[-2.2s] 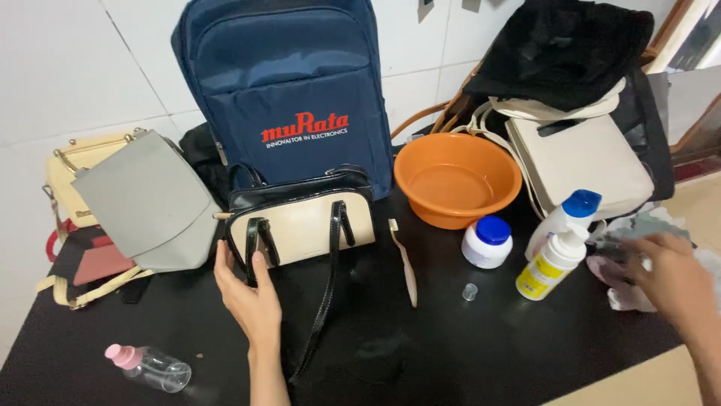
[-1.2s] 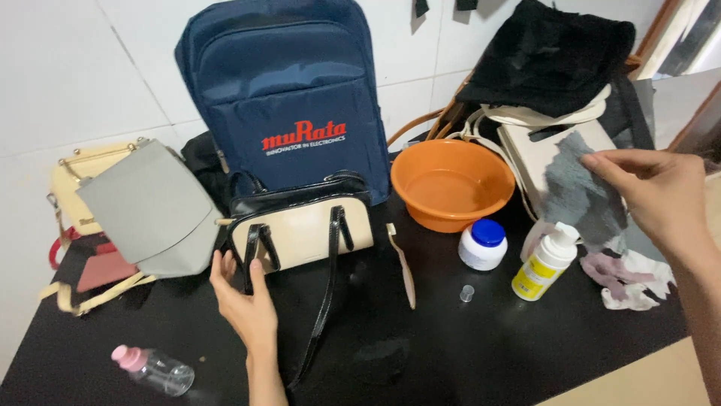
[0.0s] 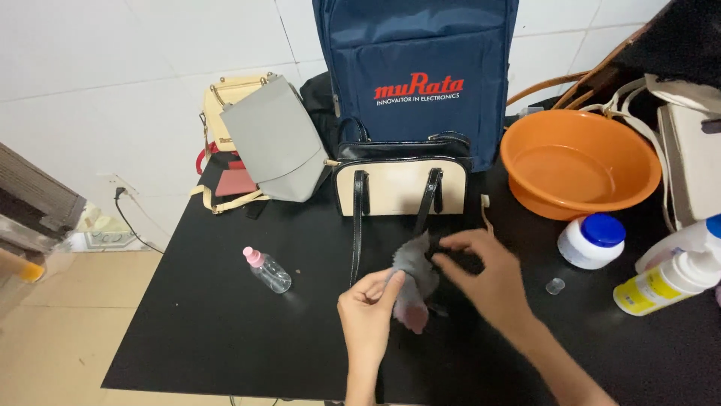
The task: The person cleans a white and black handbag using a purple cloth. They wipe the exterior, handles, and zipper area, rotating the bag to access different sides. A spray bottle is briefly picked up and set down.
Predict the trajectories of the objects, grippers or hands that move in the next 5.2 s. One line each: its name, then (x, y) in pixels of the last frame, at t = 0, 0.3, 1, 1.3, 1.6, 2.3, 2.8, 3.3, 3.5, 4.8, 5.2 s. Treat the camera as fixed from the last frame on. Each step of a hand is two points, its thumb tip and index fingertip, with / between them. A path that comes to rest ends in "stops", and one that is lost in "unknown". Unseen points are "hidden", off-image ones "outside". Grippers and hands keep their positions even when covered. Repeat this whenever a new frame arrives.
purple and grey cloth: (413, 282) (406, 277) (454, 305) (453, 313) (451, 309) (448, 310) (430, 295) (447, 163) (430, 177) (424, 193) (422, 198)
left hand: (402, 275)/(401, 270) (391, 267)/(386, 258) (434, 315)/(437, 317) (428, 329)/(431, 319) (420, 324)/(412, 296) (416, 301)/(420, 285) (410, 298)/(404, 283) (402, 301)/(399, 282) stops
right hand: (438, 259)/(441, 245) (419, 301)/(432, 287) (500, 325)/(500, 319) (493, 328)/(489, 329) (480, 319)/(467, 298) (478, 298)/(460, 277) (443, 300)/(428, 298) (456, 167)/(451, 154) (441, 186)/(434, 178) (429, 209)/(421, 194) (426, 213)/(419, 203)

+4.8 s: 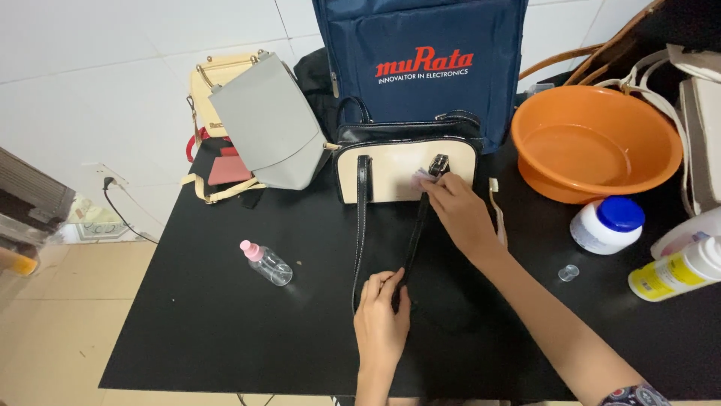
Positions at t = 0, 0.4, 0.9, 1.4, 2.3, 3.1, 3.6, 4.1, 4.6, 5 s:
purple and grey cloth: (426, 177) (424, 182) (416, 205) (411, 216) (404, 240) (400, 256) (407, 273) (436, 292) (430, 282) (430, 287)
left hand: (402, 289)/(402, 268) (401, 289)/(402, 268) (400, 287)/(401, 268) (401, 288)/(401, 268) (400, 290)/(399, 272) (405, 294)/(404, 279) (408, 304)/(415, 290) (422, 287)/(419, 283) (420, 282)/(412, 268) (420, 282)/(412, 267)
right hand: (431, 194)/(423, 178) (428, 199)/(421, 187) (421, 218)/(415, 211) (417, 225)/(408, 220) (412, 249)/(402, 244) (408, 266)/(398, 267) (404, 277)/(404, 268) (447, 255)/(442, 246) (421, 246)/(423, 238) (420, 246)/(421, 237)

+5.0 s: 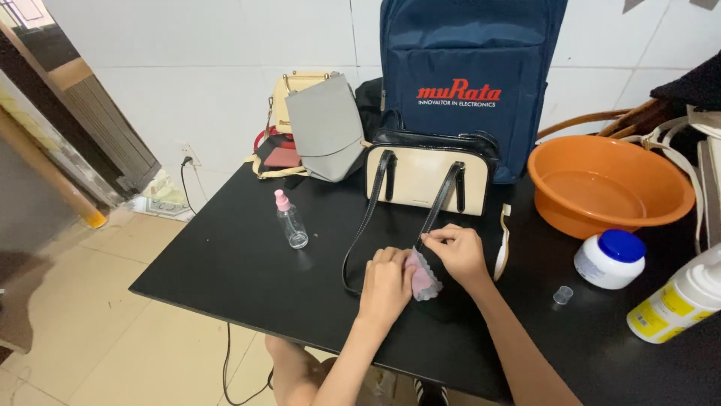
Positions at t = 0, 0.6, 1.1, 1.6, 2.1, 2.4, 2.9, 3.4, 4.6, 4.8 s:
purple and grey cloth: (421, 276) (439, 265) (435, 269) (392, 270) (376, 258) (388, 263) (397, 292) (418, 270) (437, 204) (426, 184)
left hand: (413, 269)/(409, 255) (431, 261)/(424, 249) (423, 261)/(424, 251) (377, 268)/(383, 258) (361, 257)/(370, 256) (387, 274)/(398, 270) (404, 287)/(411, 273) (425, 275)/(433, 253) (421, 189)/(418, 193) (413, 170)/(405, 170)
right hand: (421, 240)/(425, 234) (453, 219)/(448, 215) (494, 205)/(489, 204) (538, 194)/(528, 200) (519, 192)/(512, 198) (512, 196)/(512, 192) (510, 196)/(505, 193) (473, 209)/(476, 198) (446, 276)/(443, 275) (446, 276)/(442, 274)

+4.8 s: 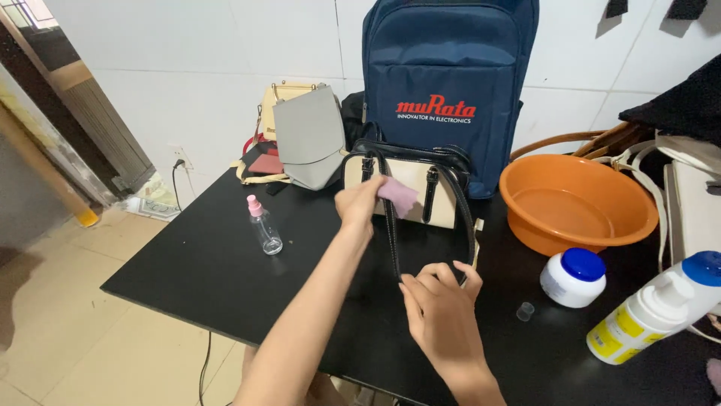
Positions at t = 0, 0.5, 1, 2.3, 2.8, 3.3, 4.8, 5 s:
purple and grey cloth: (398, 195) (381, 166) (338, 189) (347, 217) (381, 141) (419, 156) (411, 178) (400, 188)
left hand: (384, 181)/(378, 180) (361, 148)/(359, 140) (325, 167)/(315, 171) (342, 224)/(339, 218) (373, 149)/(374, 142) (423, 172)/(427, 166) (410, 186)/(415, 183) (398, 193)/(405, 193)
right hand: (405, 287)/(401, 285) (406, 285)/(401, 281) (450, 220)/(461, 214) (465, 160)/(457, 153) (458, 172)/(455, 165) (459, 170)/(456, 161) (458, 162)/(456, 152) (458, 163)/(455, 153)

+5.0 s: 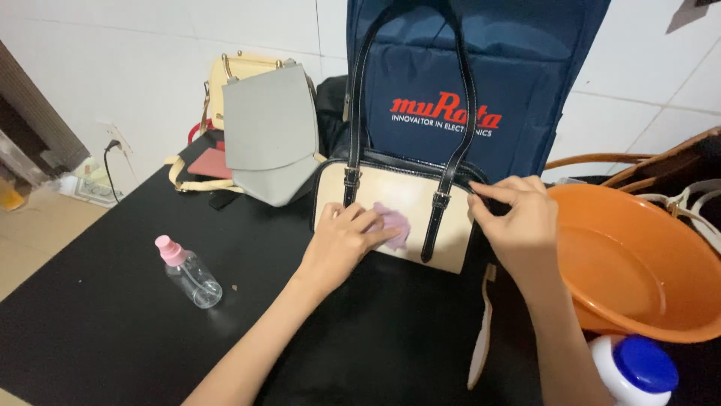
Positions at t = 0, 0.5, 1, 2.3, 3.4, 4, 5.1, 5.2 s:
purple and grey cloth: (390, 226) (330, 193) (332, 203) (338, 240) (356, 217) (364, 261) (349, 224) (341, 202)
left hand: (387, 233)/(396, 232) (309, 201)/(316, 188) (317, 210)/(326, 196) (324, 249)/(331, 242) (355, 226)/(355, 213) (355, 260)/(356, 254) (336, 235)/(336, 234) (331, 217)/(334, 206)

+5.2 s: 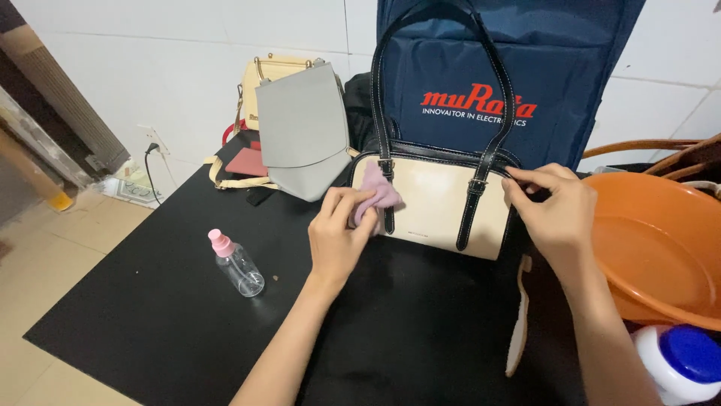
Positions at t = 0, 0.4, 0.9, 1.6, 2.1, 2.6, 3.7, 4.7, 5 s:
purple and grey cloth: (377, 192) (391, 214) (367, 193) (381, 227) (417, 163) (419, 187) (444, 149) (463, 203) (439, 235)
left hand: (368, 206)/(370, 195) (385, 225)/(385, 222) (358, 210)/(363, 208) (370, 233)/(370, 234) (415, 179)/(421, 173) (413, 203)/(419, 198) (443, 175)/(449, 168) (446, 230)/(451, 232) (423, 240)/(425, 246)
right hand: (508, 180)/(506, 169) (509, 179)/(507, 168) (509, 180)/(508, 170) (510, 179)/(509, 168) (507, 182)/(509, 165) (510, 171)/(513, 160) (512, 165)/(513, 153) stops

